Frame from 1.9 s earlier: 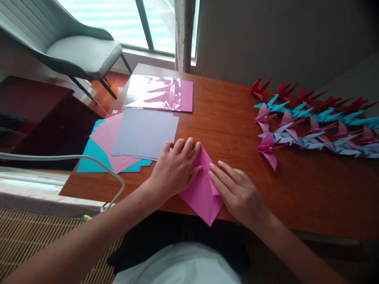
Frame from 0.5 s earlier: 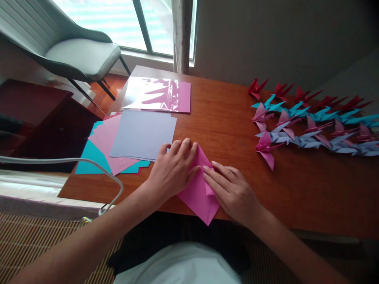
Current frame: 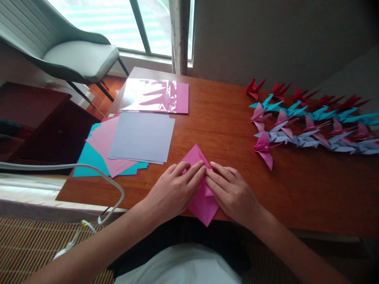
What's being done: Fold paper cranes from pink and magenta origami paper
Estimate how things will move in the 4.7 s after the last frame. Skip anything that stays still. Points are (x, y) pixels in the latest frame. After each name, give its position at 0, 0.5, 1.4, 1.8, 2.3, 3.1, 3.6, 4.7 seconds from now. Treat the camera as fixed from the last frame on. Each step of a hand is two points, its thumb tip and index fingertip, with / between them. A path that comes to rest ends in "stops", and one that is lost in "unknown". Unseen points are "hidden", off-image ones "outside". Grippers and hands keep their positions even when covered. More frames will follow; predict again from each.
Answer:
right hand: (212, 187)/(202, 178) (211, 158)/(208, 156) (197, 142)/(202, 146) (197, 143)/(201, 146) (198, 142)/(201, 145) (209, 163)/(210, 162) (202, 150)/(207, 152) (210, 165)/(215, 161)

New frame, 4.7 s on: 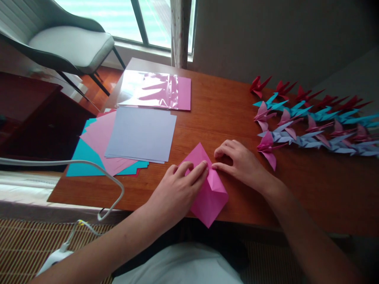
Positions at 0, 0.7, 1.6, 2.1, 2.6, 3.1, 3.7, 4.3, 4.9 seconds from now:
left hand: (198, 187)/(208, 170) (197, 187)/(208, 171) (198, 187)/(208, 170) (198, 186)/(208, 169) (197, 184)/(206, 164) (198, 185)/(206, 169) (191, 176)/(195, 159) (187, 165)/(184, 150) (190, 169)/(191, 158)
right hand: (212, 164)/(217, 160) (201, 142)/(208, 143) (213, 165)/(220, 161) (199, 140)/(207, 141) (210, 155)/(213, 149) (225, 163)/(226, 157) (210, 170)/(207, 159) (212, 173)/(209, 160) (209, 172)/(206, 156)

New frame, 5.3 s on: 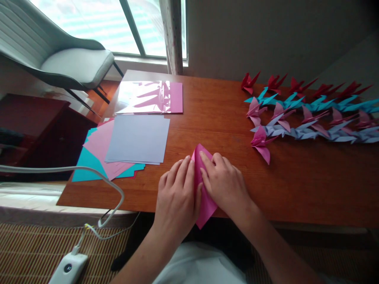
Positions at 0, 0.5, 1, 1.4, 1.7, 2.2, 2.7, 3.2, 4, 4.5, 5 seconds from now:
left hand: (198, 183)/(195, 160) (208, 199)/(200, 165) (207, 206)/(201, 167) (208, 205)/(201, 168) (208, 204)/(202, 167) (208, 203)/(202, 168) (207, 203)/(202, 167) (207, 203)/(202, 168) (211, 210)/(202, 172) (210, 213)/(202, 174) (210, 214)/(201, 175)
right hand: (204, 169)/(200, 153) (207, 166)/(201, 148) (206, 167)/(200, 149) (206, 166)/(200, 149) (205, 165)/(199, 149) (204, 165)/(199, 148) (205, 164)/(199, 147) (203, 160)/(201, 144) (204, 162)/(201, 145) (206, 166)/(197, 153) (206, 173)/(193, 163)

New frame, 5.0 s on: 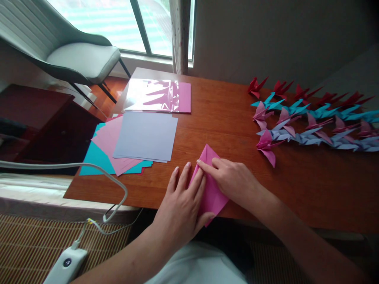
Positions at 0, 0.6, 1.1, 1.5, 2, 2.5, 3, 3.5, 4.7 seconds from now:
left hand: (215, 213)/(207, 174) (216, 217)/(208, 179) (215, 219)/(209, 178) (215, 216)/(209, 179) (214, 216)/(210, 179) (215, 215)/(208, 176) (209, 210)/(206, 168) (203, 214)/(203, 174) (208, 216)/(208, 175)
right hand: (212, 172)/(199, 162) (211, 176)/(198, 166) (212, 172)/(200, 159) (212, 173)/(202, 159) (211, 168)/(204, 148) (209, 166)/(204, 146) stops

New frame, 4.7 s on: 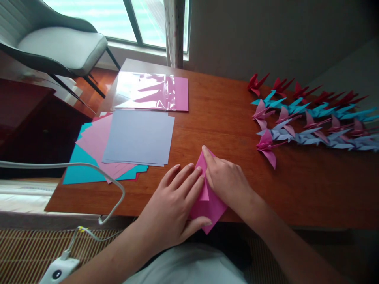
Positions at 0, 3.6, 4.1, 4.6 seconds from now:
right hand: (209, 167)/(203, 147) (236, 157)/(229, 150) stops

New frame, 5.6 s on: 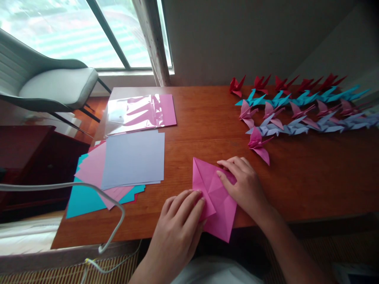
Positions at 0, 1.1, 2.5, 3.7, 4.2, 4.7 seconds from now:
magenta origami paper sheet: (211, 197) (212, 199) (211, 199) (203, 199) (207, 196) (205, 198)
left hand: (199, 216)/(207, 202) (207, 217)/(208, 193) (207, 216)/(208, 193) (182, 184)/(178, 163) (193, 189)/(196, 170) (193, 186)/(199, 175)
right hand: (219, 172)/(217, 164) (203, 179)/(195, 167) (216, 177)/(205, 167) (227, 174)/(225, 177) (220, 177)/(225, 176) (220, 187)/(213, 181)

